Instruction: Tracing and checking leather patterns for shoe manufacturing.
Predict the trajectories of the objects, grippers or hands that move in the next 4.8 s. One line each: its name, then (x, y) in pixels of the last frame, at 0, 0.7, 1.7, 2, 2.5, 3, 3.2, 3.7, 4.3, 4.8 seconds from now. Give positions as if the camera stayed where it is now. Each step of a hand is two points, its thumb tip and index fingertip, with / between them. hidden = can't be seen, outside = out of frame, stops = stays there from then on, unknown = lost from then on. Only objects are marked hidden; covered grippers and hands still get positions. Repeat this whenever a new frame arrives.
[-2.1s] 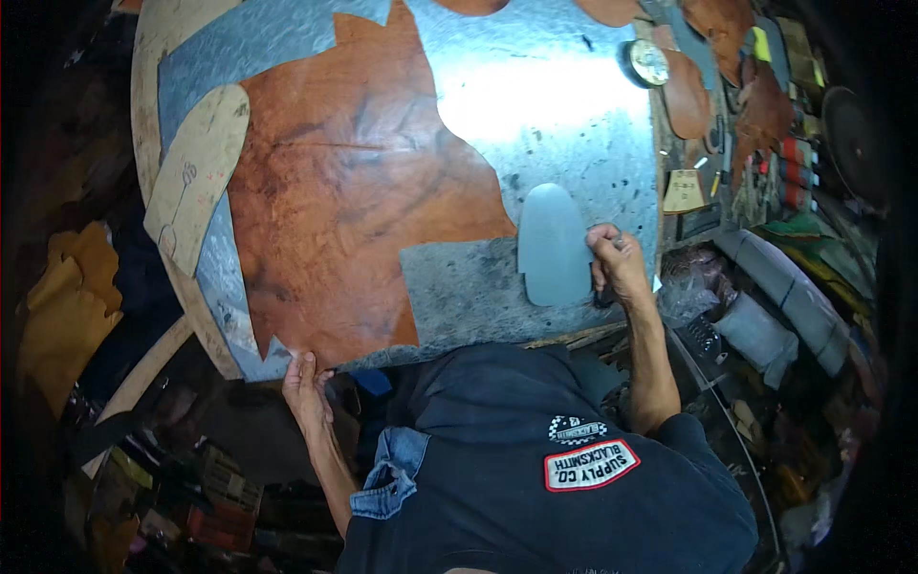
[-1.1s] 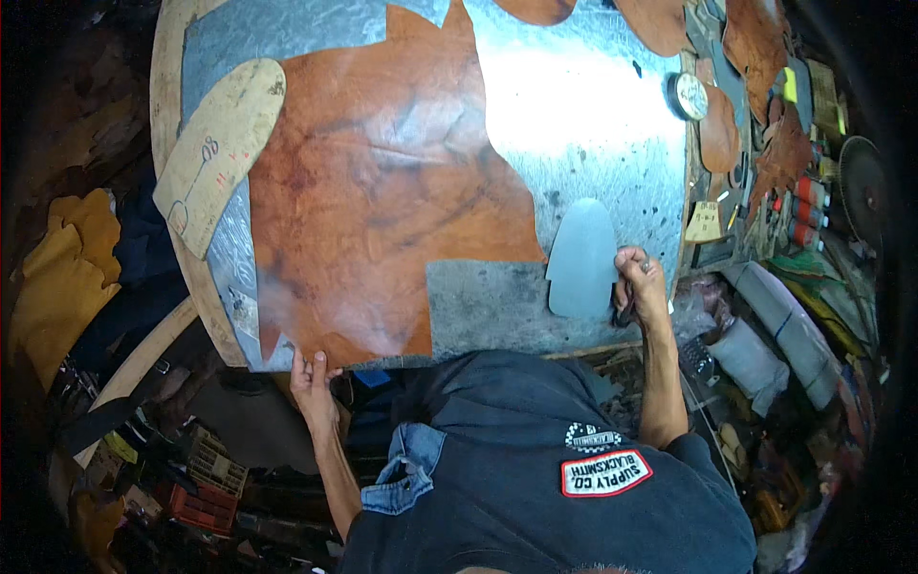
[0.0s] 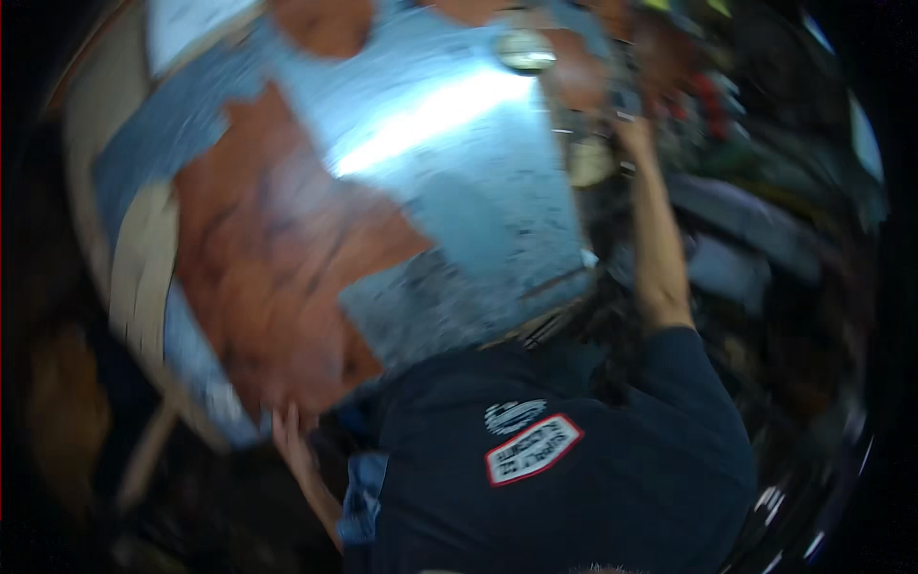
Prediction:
angular brown leather piece: (280, 258) (295, 257) (292, 256) (314, 209) (292, 205) (299, 232) stops
large gray and tan pattern template: (143, 270) (143, 270) (143, 270) (143, 270) (143, 270) (143, 270) (143, 270) (143, 270) (164, 234) (148, 324)
dark-handled metal tool: hidden hidden (480, 224) (543, 239) (514, 246) (484, 253) (473, 256) (448, 281) (410, 287) (447, 318)
white cigarette: (532, 139) (366, 181) (422, 168) (508, 178) (594, 121) hidden hidden hidden hidden hidden
left hand: (291, 400)/(285, 386) (301, 394)/(300, 382) (303, 392)/(303, 379) (345, 346)/(353, 333) (313, 368)/(322, 366) (286, 366)/(279, 353) (285, 359)/(280, 343) (284, 348)/(283, 339) (131, 276)/(111, 272) (76, 382)/(63, 364)
right hand: (614, 115)/(618, 116) (384, 176)/(376, 167) (434, 173)/(433, 162) (512, 182)/(510, 172) (611, 127)/(607, 120) (509, 206)/(514, 183) (455, 239)/(465, 203) (410, 261)/(418, 220) (399, 285)/(402, 243) (415, 242)/(388, 239)

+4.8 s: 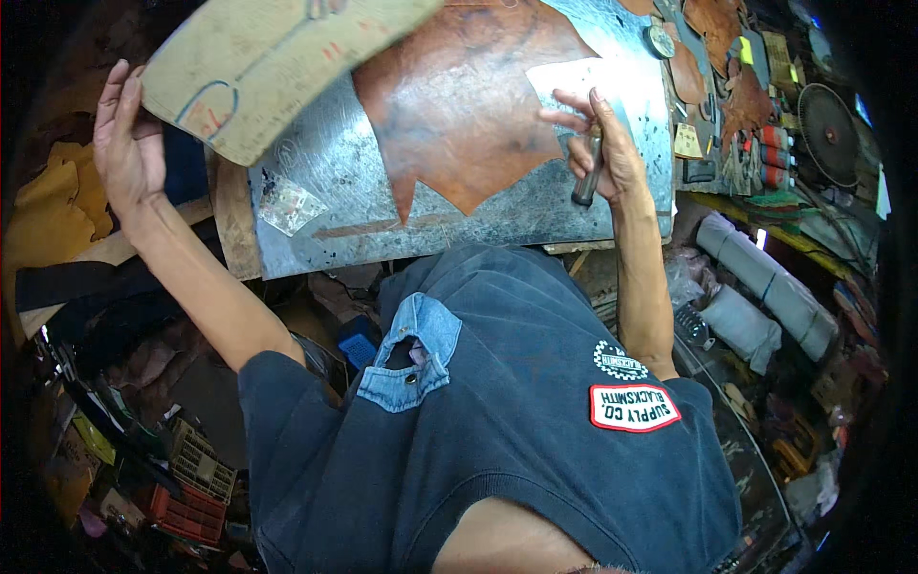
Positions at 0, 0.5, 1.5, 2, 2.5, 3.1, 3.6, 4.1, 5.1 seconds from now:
large gray and tan pattern template: (280, 60) (362, 297) (423, 113) (441, 111) (434, 108) (442, 112) (443, 113) (438, 105) (431, 107)
dark-handled metal tool: (588, 175) (484, 261) (537, 202) (535, 191) (516, 159) (520, 193) (524, 194) hidden hidden
left hand: (129, 89)/(125, 68) (165, 255)/(153, 239) (330, 65)/(319, 47) (373, 91)/(342, 50) (368, 100)/(347, 60) (375, 98)/(355, 61) (375, 98)/(351, 64) (378, 99)/(357, 62) (378, 117)/(353, 71)
right hand: (597, 95)/(556, 99) (458, 283)/(439, 265) (506, 156)/(500, 126) (510, 146)/(504, 121) (512, 148)/(516, 117) (495, 198)/(517, 155) (493, 201)/(516, 154) (494, 197)/(517, 151) (489, 207)/(510, 158)

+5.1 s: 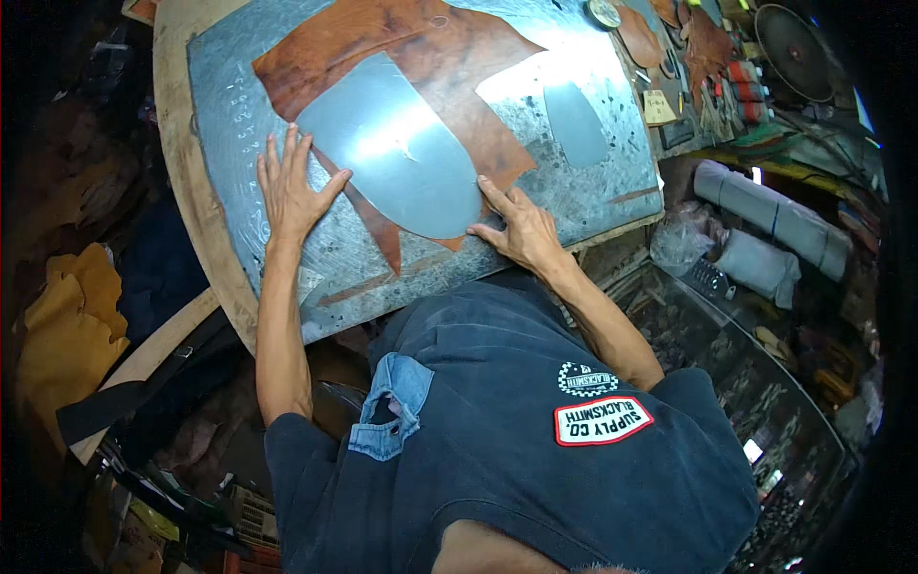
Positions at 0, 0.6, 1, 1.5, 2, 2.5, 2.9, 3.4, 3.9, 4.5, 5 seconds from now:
large gray and tan pattern template: (394, 149) (392, 147) (395, 155) (420, 107) (234, 115) (135, 233) (325, 225) (444, 144) (516, 90) (547, 89) (421, 154)
dark-handled metal tool: hidden (490, 213) (519, 233) (617, 87) (564, 158) (590, 212) (544, 230) (573, 206) (604, 198) (618, 199) (553, 207)
left hand: (346, 174)/(309, 136) (339, 179)/(304, 139) (343, 177)/(306, 138) (385, 51)/(370, 29) (103, 127)/(106, 109) (111, 285)/(99, 272) (290, 268)/(269, 250) (377, 208)/(364, 190) (355, 202)/(332, 188) (366, 212)/(347, 204) (358, 207)/(335, 197)
right hand: (475, 233)/(483, 179) (474, 235)/(477, 179) (482, 198)/(481, 184) (565, 20)/outside (528, 95)/(515, 64) (574, 163)/(561, 149) (509, 220)/(497, 202) (548, 164)/(537, 151) (594, 149)/(582, 136) (613, 152)/(602, 139) (524, 165)/(515, 156)

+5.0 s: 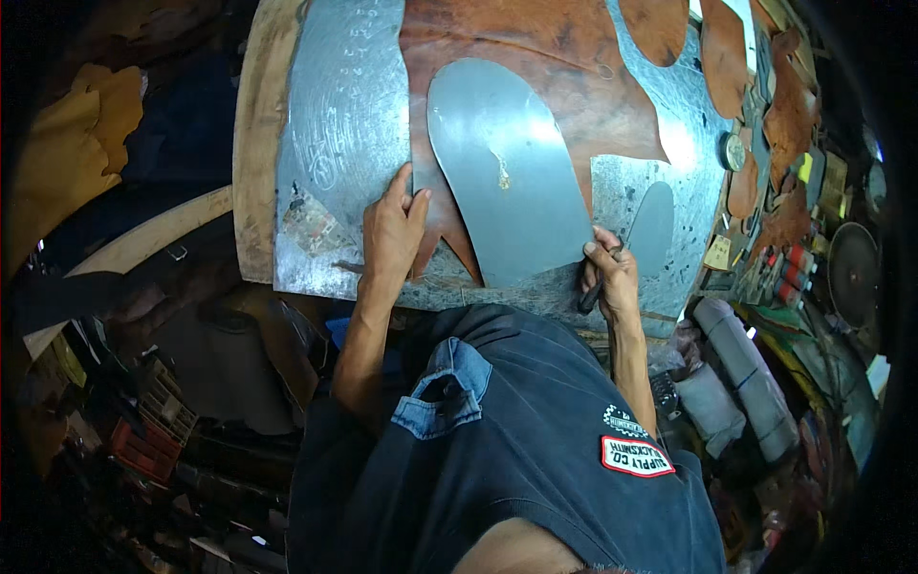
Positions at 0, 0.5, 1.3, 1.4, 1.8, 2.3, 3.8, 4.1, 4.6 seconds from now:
large gray and tan pattern template: (506, 172) (494, 174) (487, 172) (489, 171) (489, 170) (476, 174) (488, 173) stops
dark-handled metal tool: (591, 293) (582, 284) (577, 261) (578, 261) (573, 257) (567, 253) (581, 265) (584, 259) (584, 273)
left hand: (424, 192)/(406, 167) (434, 169)/(410, 115) (433, 162)/(418, 113) (434, 160)/(418, 110) (423, 164)/(408, 113) (415, 186)/(398, 137) (436, 179)/(425, 122) (436, 175)/(424, 116) (439, 188)/(429, 128)
right hand: (590, 243)/(586, 228) (577, 233)/(574, 217) (557, 232)/(573, 201) (558, 230)/(573, 199) (555, 237)/(571, 205) (548, 245)/(564, 211) (569, 259)/(578, 233) (573, 255)/(581, 230) (575, 264)/(580, 241)

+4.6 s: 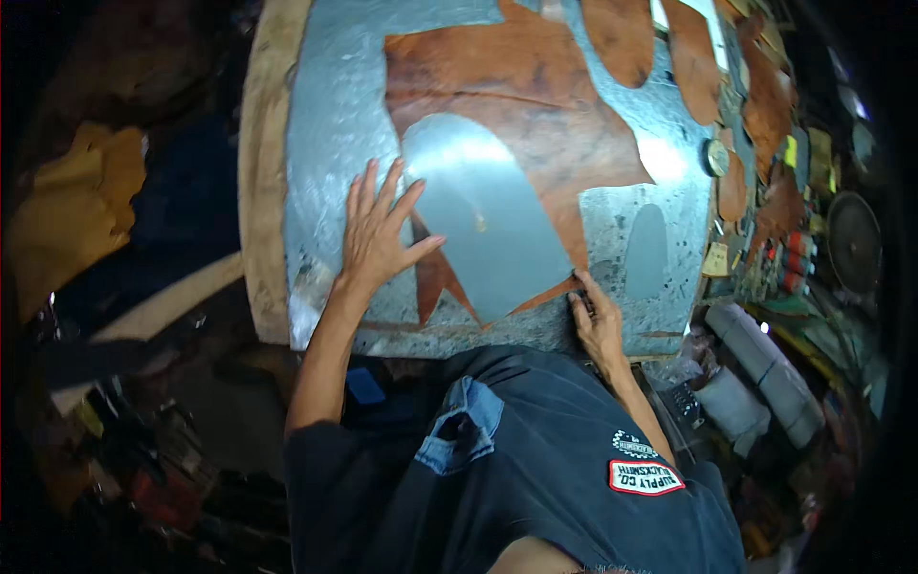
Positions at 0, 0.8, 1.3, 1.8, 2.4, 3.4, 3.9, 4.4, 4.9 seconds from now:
angular brown leather piece: (516, 122) (516, 122) (516, 122) (516, 122) (516, 122) (516, 122) (484, 148) (582, 0) (705, 8)
large gray and tan pattern template: (483, 220) (484, 219) (484, 219) (484, 219) (484, 219) (597, 234) (662, 247) stops
dark-handled metal tool: (587, 304) (579, 310) (579, 314) hidden hidden (625, 310) (693, 262) (713, 137) (823, 143)
brown leather piece with rounded lobes: (767, 98) (767, 98) (767, 98) (767, 98) (767, 98) (767, 98) (767, 98) (778, 114) (817, 105)
left hand: (439, 241)/(423, 184) (421, 244)/(411, 185) (424, 250)/(409, 191) (413, 247)/(401, 193) (405, 242)/(396, 187) (430, 190)/(401, 146) (390, 157)/(370, 130) outside outside
right hand: (577, 297)/(580, 273) (568, 304)/(575, 276) (569, 305)/(574, 278) (560, 310)/(568, 276) (556, 303)/(563, 272) (644, 270)/(642, 261) (723, 225)/(717, 222) (736, 119)/(728, 119) (838, 126)/(837, 118)

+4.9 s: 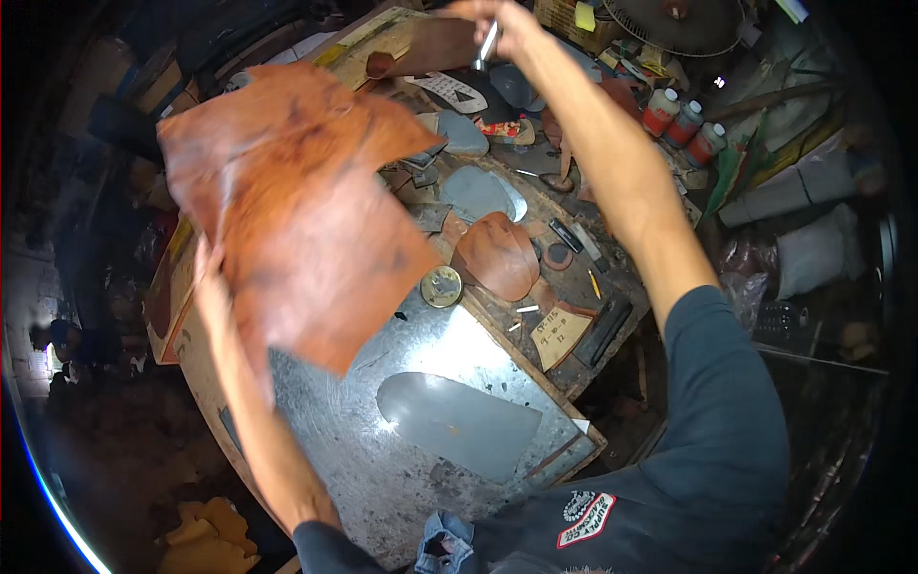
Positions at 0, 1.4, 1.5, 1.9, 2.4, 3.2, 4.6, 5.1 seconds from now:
angular brown leather piece: (294, 208) (192, 440) (189, 454) hidden hidden hidden hidden hidden
dark-handled metal tool: (486, 46) (417, 562) (450, 545) (505, 537) (457, 481) hidden hidden (472, 439)
brown leather piece with rounded lobes: (427, 46) (235, 530) (270, 529) (321, 517) (316, 507) (302, 517) (322, 453) (328, 485)
left hand: (207, 255)/(198, 241) (211, 497)/(210, 457) (244, 501)/(247, 466) (300, 540)/(312, 514) (306, 521)/(297, 510) outside/(390, 563) (380, 517)/(376, 510) (352, 546)/(345, 534)
right hand: (457, 8)/(445, 7) (380, 546)/(371, 525) (415, 528)/(411, 505) (479, 516)/(479, 512) (437, 470)/(432, 449) (308, 375)/(294, 368) (453, 402)/(465, 368) (460, 455)/(463, 435)

